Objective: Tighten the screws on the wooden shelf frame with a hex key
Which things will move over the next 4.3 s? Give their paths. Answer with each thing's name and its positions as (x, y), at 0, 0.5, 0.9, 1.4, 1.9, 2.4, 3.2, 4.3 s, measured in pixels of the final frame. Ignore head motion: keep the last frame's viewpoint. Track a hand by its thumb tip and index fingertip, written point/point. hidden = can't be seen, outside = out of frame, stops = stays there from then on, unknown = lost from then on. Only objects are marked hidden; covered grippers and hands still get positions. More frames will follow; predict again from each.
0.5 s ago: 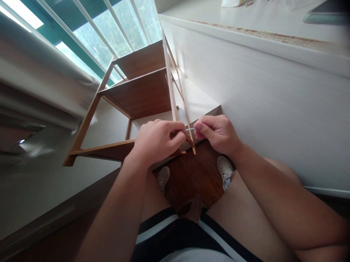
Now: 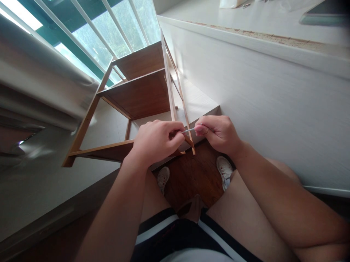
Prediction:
right hand: (195, 131)/(200, 137) (194, 131)/(195, 136) (195, 129)/(194, 134) (193, 127)/(193, 134) (194, 129)/(195, 135) (195, 126)/(200, 141) (194, 126)/(202, 141) (195, 131)/(196, 136)

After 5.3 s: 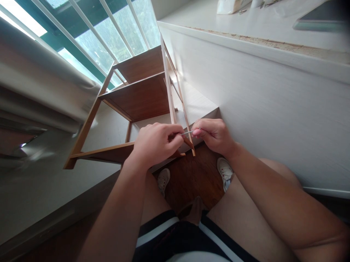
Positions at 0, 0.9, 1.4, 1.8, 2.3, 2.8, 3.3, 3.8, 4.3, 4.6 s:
right hand: (194, 133)/(195, 139) (193, 132)/(195, 139) (193, 132)/(195, 139) (193, 132)/(196, 139) (193, 133)/(196, 139) (192, 128)/(198, 140) (192, 128)/(201, 144) (191, 123)/(199, 143) (192, 131)/(200, 140) (193, 132)/(200, 140)

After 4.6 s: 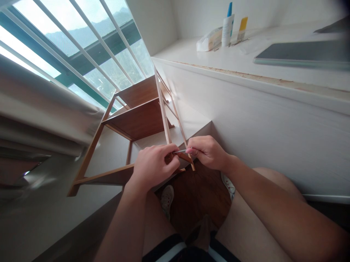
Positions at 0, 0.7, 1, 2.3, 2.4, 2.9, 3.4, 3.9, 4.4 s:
right hand: (187, 151)/(194, 157) (185, 149)/(195, 159) (185, 148)/(197, 161) (184, 149)/(196, 160) (184, 147)/(195, 161) (184, 146)/(196, 163) (185, 147)/(194, 160) (184, 147)/(197, 162) (184, 144)/(199, 162)

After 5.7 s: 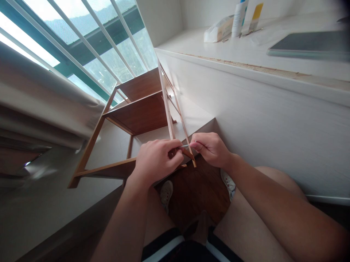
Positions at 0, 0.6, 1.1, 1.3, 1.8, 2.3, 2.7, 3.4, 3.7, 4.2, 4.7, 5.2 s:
right hand: (190, 146)/(199, 153) (191, 148)/(195, 154) (190, 143)/(200, 157) (191, 141)/(200, 159) (188, 138)/(199, 158) (189, 138)/(199, 158) (189, 139)/(201, 157) (189, 142)/(199, 155) (190, 145)/(197, 152) stops

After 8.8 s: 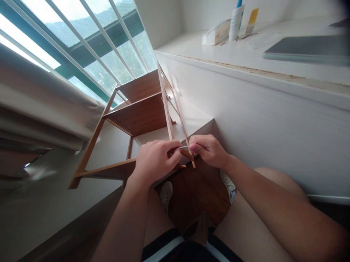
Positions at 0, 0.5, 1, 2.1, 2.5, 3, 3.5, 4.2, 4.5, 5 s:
right hand: (190, 147)/(197, 155) (190, 146)/(197, 154) (189, 144)/(197, 157) (189, 147)/(191, 154) (189, 145)/(196, 156) (188, 143)/(197, 159) (188, 141)/(196, 157) (190, 145)/(197, 157) (189, 142)/(196, 159) (188, 139)/(196, 159)

